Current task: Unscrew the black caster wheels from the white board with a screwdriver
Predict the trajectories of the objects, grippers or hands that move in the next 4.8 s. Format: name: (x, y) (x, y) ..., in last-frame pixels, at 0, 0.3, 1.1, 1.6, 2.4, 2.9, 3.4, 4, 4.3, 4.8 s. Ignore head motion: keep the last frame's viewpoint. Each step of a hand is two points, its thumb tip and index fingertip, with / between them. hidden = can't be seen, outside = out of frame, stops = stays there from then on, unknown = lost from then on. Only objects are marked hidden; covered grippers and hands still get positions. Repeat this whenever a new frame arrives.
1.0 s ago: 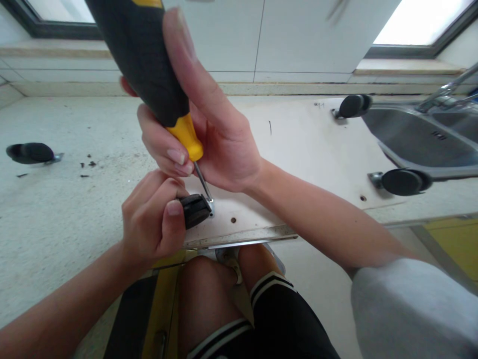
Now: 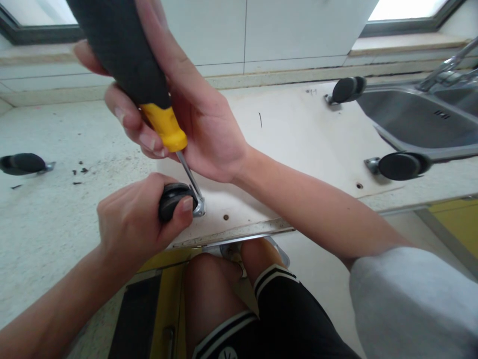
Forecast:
black and yellow screwdriver: (148, 90) (151, 88) (150, 90) (148, 92) (175, 76) (171, 73) (170, 72) (110, 72) (89, 78) (175, 99)
black caster wheel: (178, 201) (178, 201) (178, 201) (177, 202) (178, 202) (187, 213) (199, 213) (215, 214) stops
left hand: (186, 196)/(180, 196) (185, 196)/(181, 193) (190, 192)/(176, 192) (190, 197)/(178, 188) (183, 196)/(180, 195) (195, 208)/(195, 201) (213, 240)/(211, 244) (231, 254)/(236, 240) (227, 257)/(236, 241) (227, 259)/(233, 239)
right hand: (130, 35)/(68, 48) (174, 14)/(147, 41) (141, 37)/(110, 25) (132, 49)/(150, 99) (175, 15)/(185, 70) (191, 17)/(184, 70) (148, 12)/(119, 28) outside/(68, 39) outside/(48, 37) (133, 0)/(156, 75)

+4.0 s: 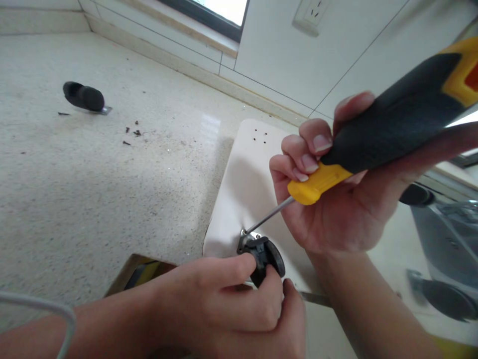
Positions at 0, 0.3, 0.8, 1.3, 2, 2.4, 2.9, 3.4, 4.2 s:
black and yellow screwdriver: (362, 148) (357, 152) (387, 194) (377, 192) (363, 160) (350, 145) hidden hidden hidden
left hand: (282, 327)/(287, 309) (281, 330)/(289, 311) (284, 336)/(286, 306) (282, 333)/(287, 309) (281, 330)/(289, 306) (282, 329)/(285, 303) (282, 328)/(286, 302) (280, 325)/(283, 301) (278, 322)/(285, 304)

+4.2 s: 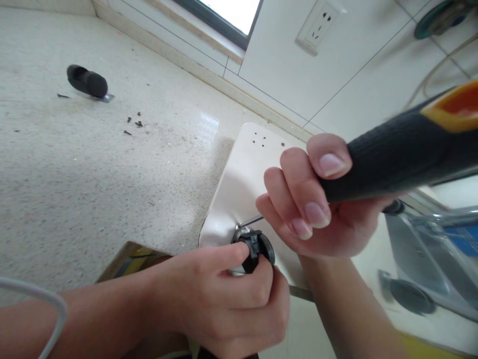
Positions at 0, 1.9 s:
black and yellow screwdriver: (366, 168) (289, 116)
black caster wheel: (255, 248) (239, 237)
left hand: (265, 309)/(272, 294) (254, 245)/(237, 219)

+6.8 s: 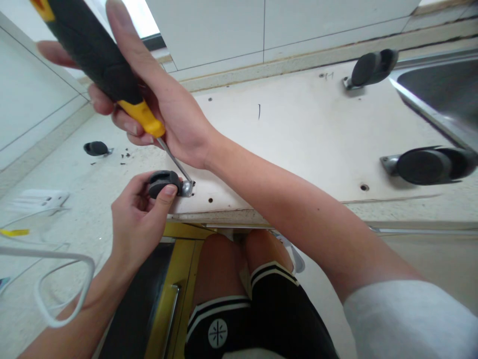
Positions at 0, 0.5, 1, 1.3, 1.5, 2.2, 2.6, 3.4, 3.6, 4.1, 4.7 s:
black and yellow screwdriver: hidden hidden hidden (138, 81) (138, 84) (144, 82) (136, 92) (89, 101) (104, 92) (113, 89) (123, 84)

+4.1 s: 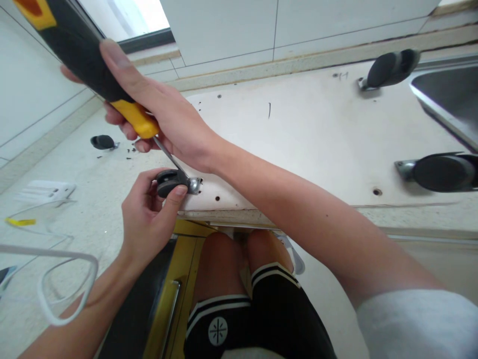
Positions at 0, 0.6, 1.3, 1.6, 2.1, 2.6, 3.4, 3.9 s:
black and yellow screwdriver: (128, 81) (138, 77) (158, 60) (166, 56) (223, 54) (217, 65) (213, 73) (211, 72)
black caster wheel: (173, 182) (172, 181) (165, 182) (164, 182) (104, 127) (105, 147) stops
left hand: (187, 183)/(175, 175) (185, 183)/(173, 175) (181, 186)/(168, 171) (182, 184)/(169, 172) (103, 116)/(101, 122) (92, 143)/(98, 139) (99, 150)/(103, 142) (98, 150)/(105, 140)

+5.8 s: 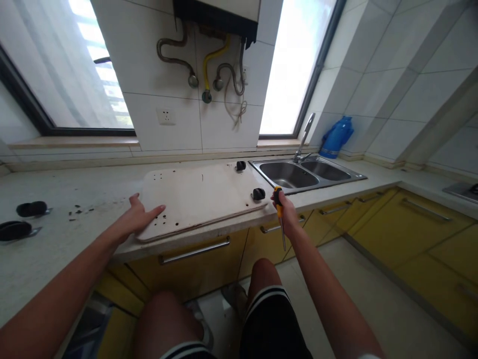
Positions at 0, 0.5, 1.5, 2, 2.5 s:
black and yellow screwdriver: (279, 209) (277, 213) (271, 203) hidden hidden
right hand: (279, 188)/(273, 192) (276, 191)/(269, 198) (267, 186)/(267, 192) unknown

